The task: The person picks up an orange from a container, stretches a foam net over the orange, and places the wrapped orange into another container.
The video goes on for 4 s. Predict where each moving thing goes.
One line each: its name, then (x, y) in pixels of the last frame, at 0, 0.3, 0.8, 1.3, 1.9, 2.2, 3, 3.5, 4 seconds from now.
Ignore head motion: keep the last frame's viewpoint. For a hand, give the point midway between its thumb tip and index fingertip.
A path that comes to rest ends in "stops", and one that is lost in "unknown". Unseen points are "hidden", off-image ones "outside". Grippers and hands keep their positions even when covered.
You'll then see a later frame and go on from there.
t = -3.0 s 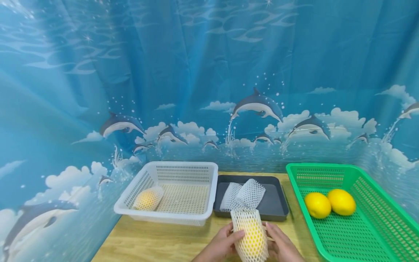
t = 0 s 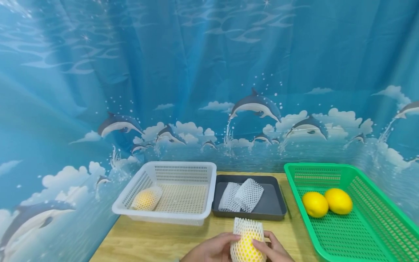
orange wrapped in white foam net: (248, 245) (248, 245) (249, 244) (243, 235) (210, 198) (196, 181) (174, 166) (164, 156) (168, 150)
left hand: (245, 241) (245, 240) (246, 240) (237, 229) (203, 194) (187, 180) (166, 163) (159, 152) (163, 151)
right hand: (255, 237) (255, 236) (256, 234) (259, 225) (242, 209) (229, 205) (202, 208) stops

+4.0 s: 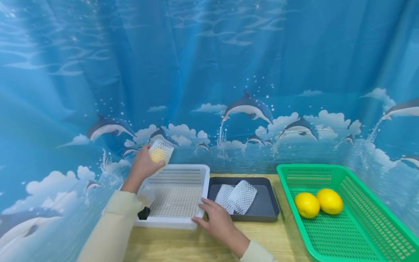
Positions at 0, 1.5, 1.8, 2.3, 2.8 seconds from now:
orange wrapped in white foam net: (159, 153) (161, 186) (160, 186) (154, 188) (154, 188)
left hand: (155, 154) (158, 187) (159, 185) (168, 176) (190, 182)
right hand: (194, 212) (195, 213) (195, 212) (200, 213) (229, 213)

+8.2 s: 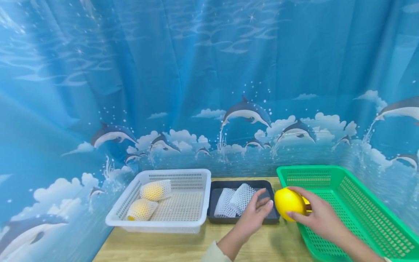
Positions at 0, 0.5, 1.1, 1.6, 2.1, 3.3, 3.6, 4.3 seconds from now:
orange: (289, 204) (266, 211) (254, 224) (251, 238) (249, 251) (248, 255) stops
left hand: (269, 195) (257, 200) (249, 217) (246, 231) (246, 245) (245, 250) stops
right hand: (286, 200) (264, 210) (254, 221) (252, 232) (251, 244) (250, 248) stops

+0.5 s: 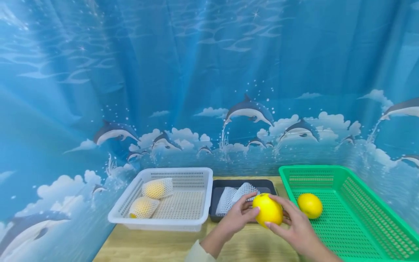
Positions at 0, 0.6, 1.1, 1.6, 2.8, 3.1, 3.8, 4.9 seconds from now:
orange: (268, 210) (255, 224) (252, 238) (251, 250) (249, 254) stops
left hand: (259, 200) (250, 216) (248, 230) (247, 244) (247, 249) stops
right hand: (266, 210) (256, 220) (253, 231) (252, 243) (251, 248) (251, 248) (251, 247) (241, 207)

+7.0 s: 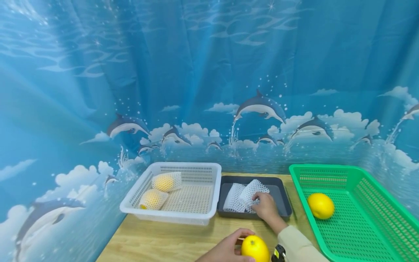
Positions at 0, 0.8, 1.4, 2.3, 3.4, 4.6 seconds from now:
white foam net sleeve: (254, 194) (253, 193) (250, 193) (251, 196) (258, 218) (244, 210)
left hand: (254, 246) (253, 246) (254, 246) (248, 231) (240, 209) (242, 211)
right hand: (254, 205) (255, 208) (259, 200) (265, 192) (276, 207) (257, 207)

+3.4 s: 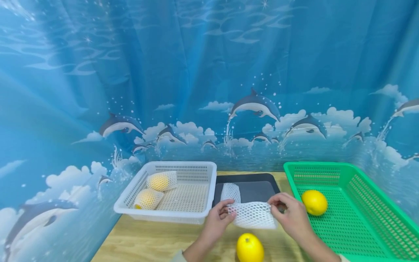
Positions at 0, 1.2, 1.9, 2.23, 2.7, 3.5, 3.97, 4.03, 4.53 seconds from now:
white foam net sleeve: (252, 215) (239, 209) (244, 215) (248, 221) (247, 232) (248, 237) stops
left hand: (235, 207) (237, 209) (238, 218) (237, 221) (238, 233) (236, 241) (235, 243) (235, 243) (239, 245)
right hand: (270, 205) (252, 205) (255, 216) (257, 226) (259, 236) (263, 243) stops

